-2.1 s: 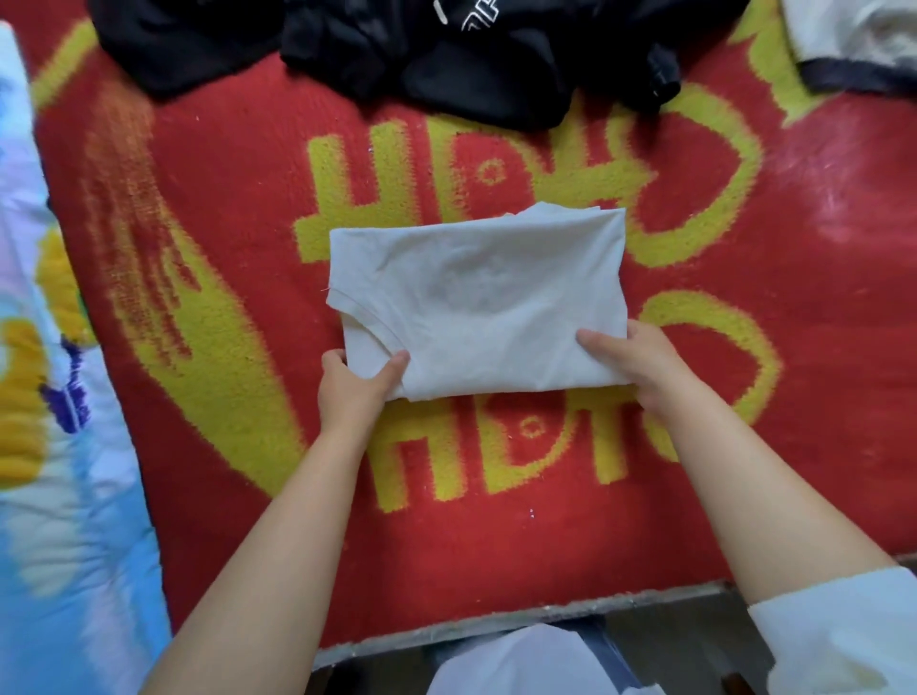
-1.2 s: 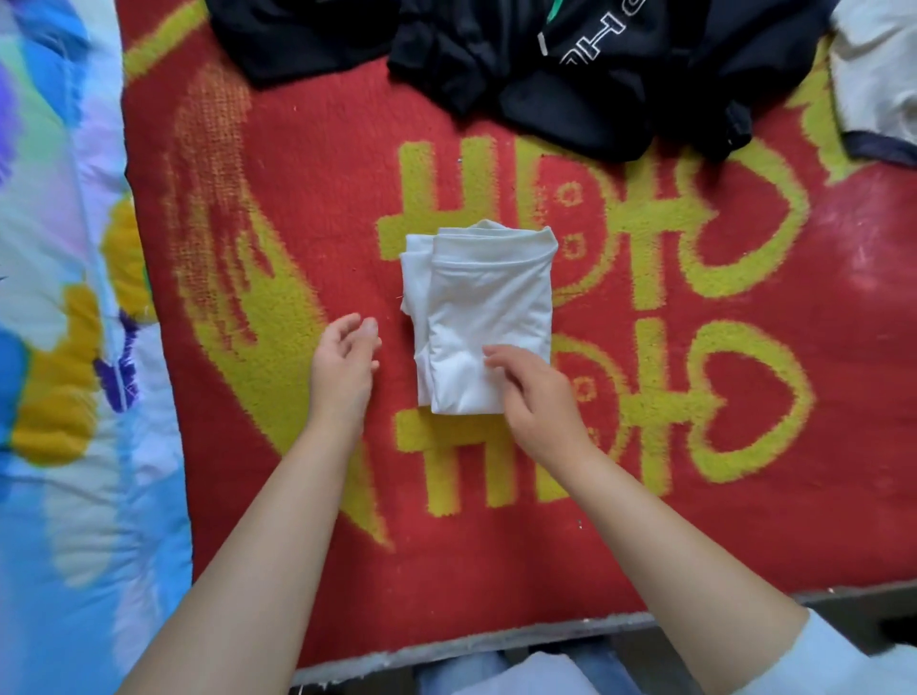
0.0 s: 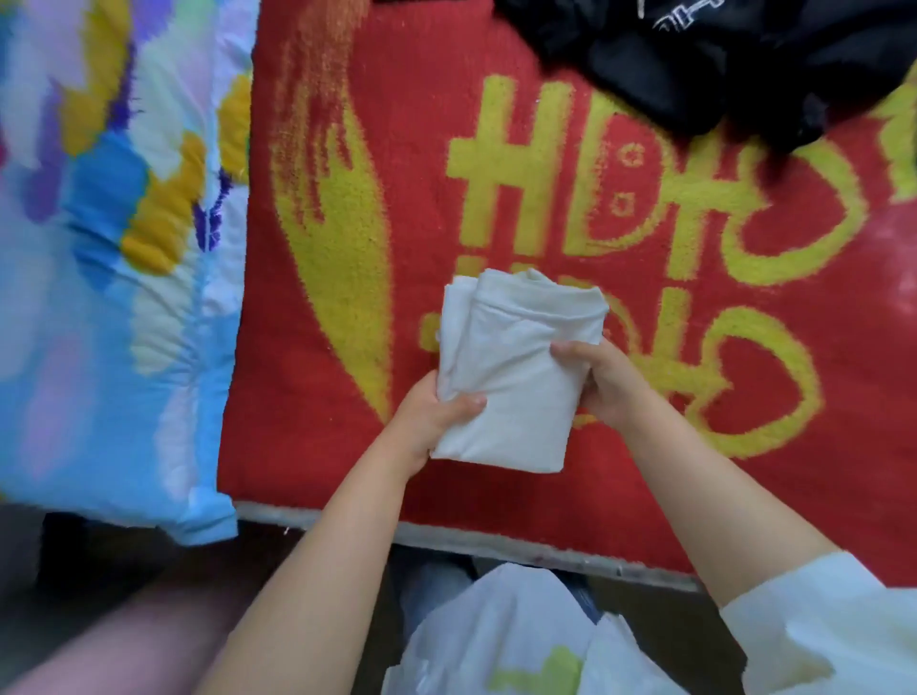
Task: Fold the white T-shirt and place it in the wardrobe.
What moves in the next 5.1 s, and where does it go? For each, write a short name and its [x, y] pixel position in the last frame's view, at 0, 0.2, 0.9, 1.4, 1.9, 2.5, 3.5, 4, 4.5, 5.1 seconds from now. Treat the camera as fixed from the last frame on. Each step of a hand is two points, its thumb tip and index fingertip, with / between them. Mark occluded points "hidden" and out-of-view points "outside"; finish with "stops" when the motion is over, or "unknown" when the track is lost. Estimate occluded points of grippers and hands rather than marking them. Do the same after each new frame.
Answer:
white T-shirt: [516, 370] [444, 462] outside hidden hidden hidden hidden hidden hidden hidden
left hand: [492, 405]/[482, 376] [415, 482]/[398, 453] outside unknown
right hand: [546, 351]/[533, 321] [483, 429]/[452, 386] outside unknown

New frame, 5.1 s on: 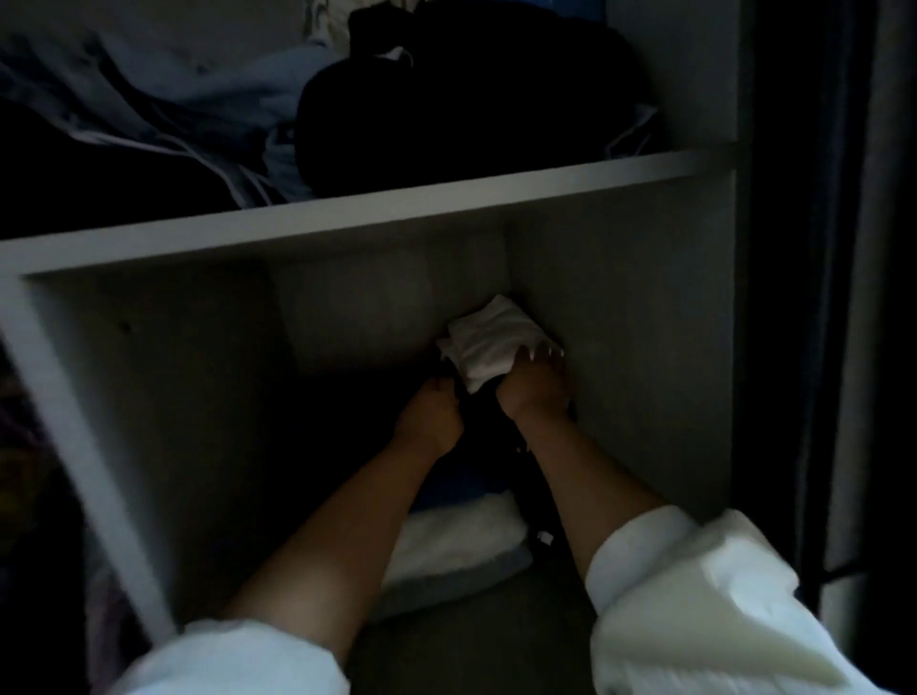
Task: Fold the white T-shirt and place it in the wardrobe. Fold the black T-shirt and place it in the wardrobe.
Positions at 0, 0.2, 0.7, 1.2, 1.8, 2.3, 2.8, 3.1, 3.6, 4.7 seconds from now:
white T-shirt: [494, 338] [486, 355] [470, 411] hidden hidden hidden hidden hidden hidden hidden
left hand: [451, 402]/[451, 396] [392, 448]/[390, 434] outside unknown
right hand: [504, 377]/[525, 341] [494, 408]/[498, 358] outside unknown

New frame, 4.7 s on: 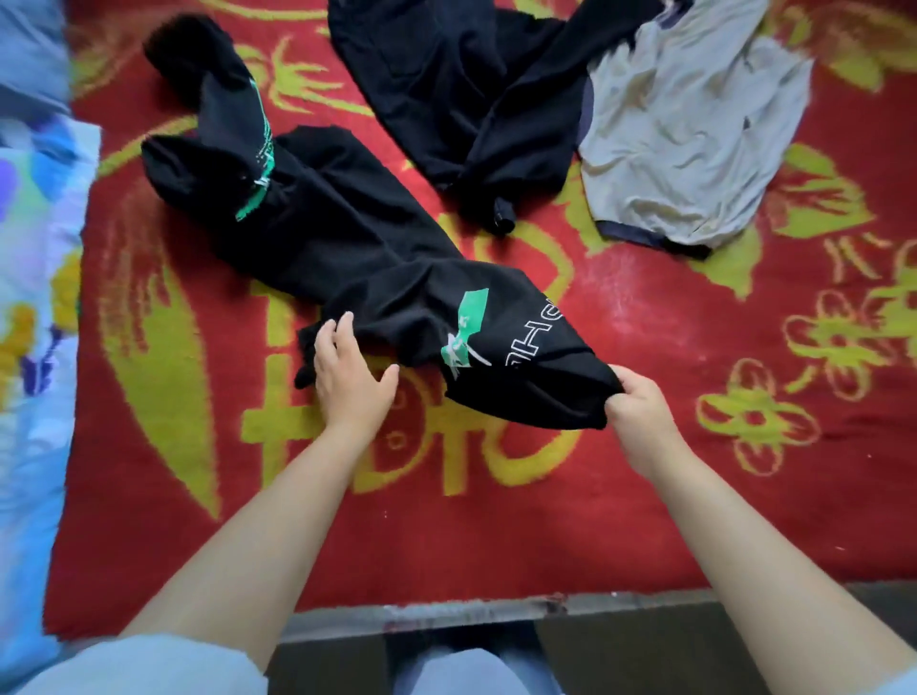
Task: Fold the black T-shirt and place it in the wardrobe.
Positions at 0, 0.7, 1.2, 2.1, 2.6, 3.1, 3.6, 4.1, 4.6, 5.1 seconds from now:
black long-sleeved printed T-shirt: [387, 272] [445, 394] [410, 366] [431, 359] [415, 373] [666, 491] [462, 418] [364, 516] outside hidden
left hand: [392, 358]/[343, 309] [382, 461]/[377, 469] [153, 461]/[162, 470] [294, 341]/[311, 334] [137, 397]/[151, 387] [677, 442]/[669, 303] unknown
right hand: [605, 417]/[567, 385] [672, 521]/[675, 518] [635, 328]/[628, 345] [729, 387]/[725, 380] [698, 348]/[732, 354] unknown

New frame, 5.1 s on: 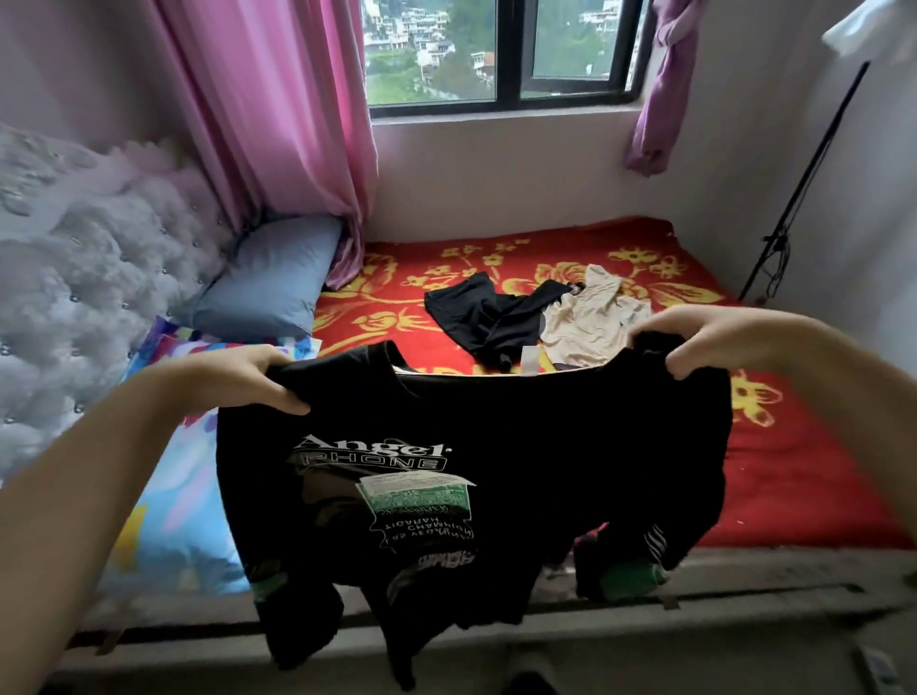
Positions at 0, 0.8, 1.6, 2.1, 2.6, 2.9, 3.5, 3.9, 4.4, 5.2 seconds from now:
black long-sleeved printed T-shirt: [480, 487] [466, 524] [434, 416] [434, 422] [434, 437] [426, 434] [417, 450] [414, 450] [394, 438] [435, 443]
left hand: [299, 420]/[314, 410] [349, 484]/[340, 470] [325, 360]/[324, 354] [351, 386]/[352, 380] [368, 400]/[363, 406] [357, 428]/[348, 425] [272, 487]/[271, 487] [289, 506]/[301, 519] [252, 465]/[247, 470] [366, 496]/[357, 456]
right hand: [678, 381]/[648, 377] [656, 413]/[647, 407] [510, 319]/[502, 316] [488, 352]/[488, 353] [477, 379]/[484, 371] [398, 408]/[395, 402] [385, 434]/[384, 423] [388, 450]/[384, 432] [389, 441]/[390, 430] [473, 417]/[497, 405]

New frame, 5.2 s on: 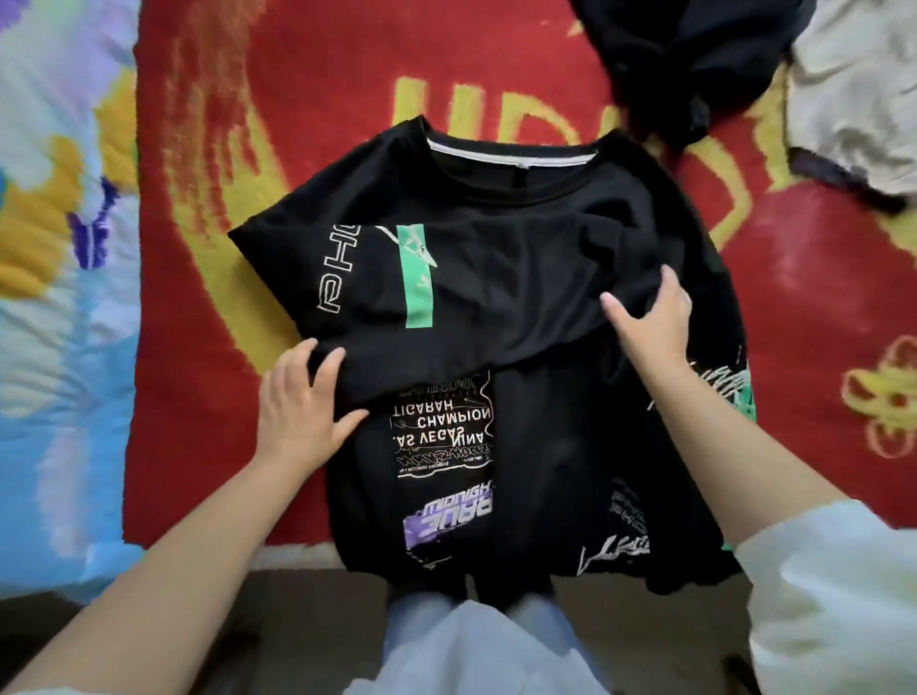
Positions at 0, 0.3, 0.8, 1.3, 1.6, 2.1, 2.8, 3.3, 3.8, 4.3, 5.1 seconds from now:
black long-sleeved printed T-shirt: [509, 351] [510, 348] [517, 359] [454, 357] [408, 352] [441, 349] [485, 340] [537, 356] [543, 351] [633, 411] [493, 354]
left hand: [354, 433]/[330, 356] [343, 378]/[316, 335] [305, 406]/[287, 373] [297, 416]/[303, 401] [274, 428]/[287, 415] [278, 424]/[279, 415] [528, 392]/[537, 344] [588, 434]/[575, 389] [610, 423]/[601, 372] [417, 404]/[404, 375] [354, 328]/[348, 336]
right hand: [602, 299]/[661, 272] [642, 288]/[648, 281] [643, 345]/[678, 315] [238, 248]/[248, 184] [236, 190]/[214, 157] [321, 215]/[302, 187] [667, 490]/[745, 470] [872, 473]/[859, 475] [826, 468]/[824, 467] [800, 319]/[779, 281] [661, 392]/[648, 322]

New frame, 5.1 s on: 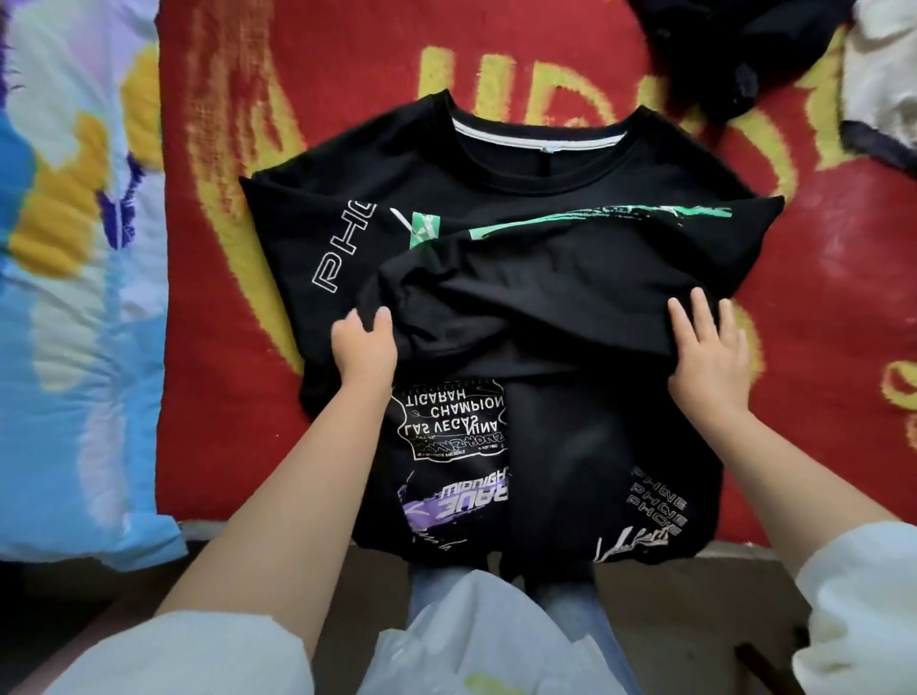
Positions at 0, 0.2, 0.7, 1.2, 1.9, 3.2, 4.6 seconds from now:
black long-sleeved printed T-shirt: [516, 337] [521, 336] [521, 335] [547, 320] [548, 335] [521, 441] [629, 579]
left hand: [375, 310]/[368, 318] [312, 290]/[289, 285] [501, 392]/[501, 326] [584, 358]/[573, 359] [537, 340]/[508, 291] [370, 595]/[354, 573] [240, 490]/[265, 531]
right hand: [691, 376]/[680, 303] [689, 386]/[658, 324] [725, 258]/[724, 208] [763, 224]/[760, 184] [707, 378]/[673, 325] [673, 594]/[670, 565] outside

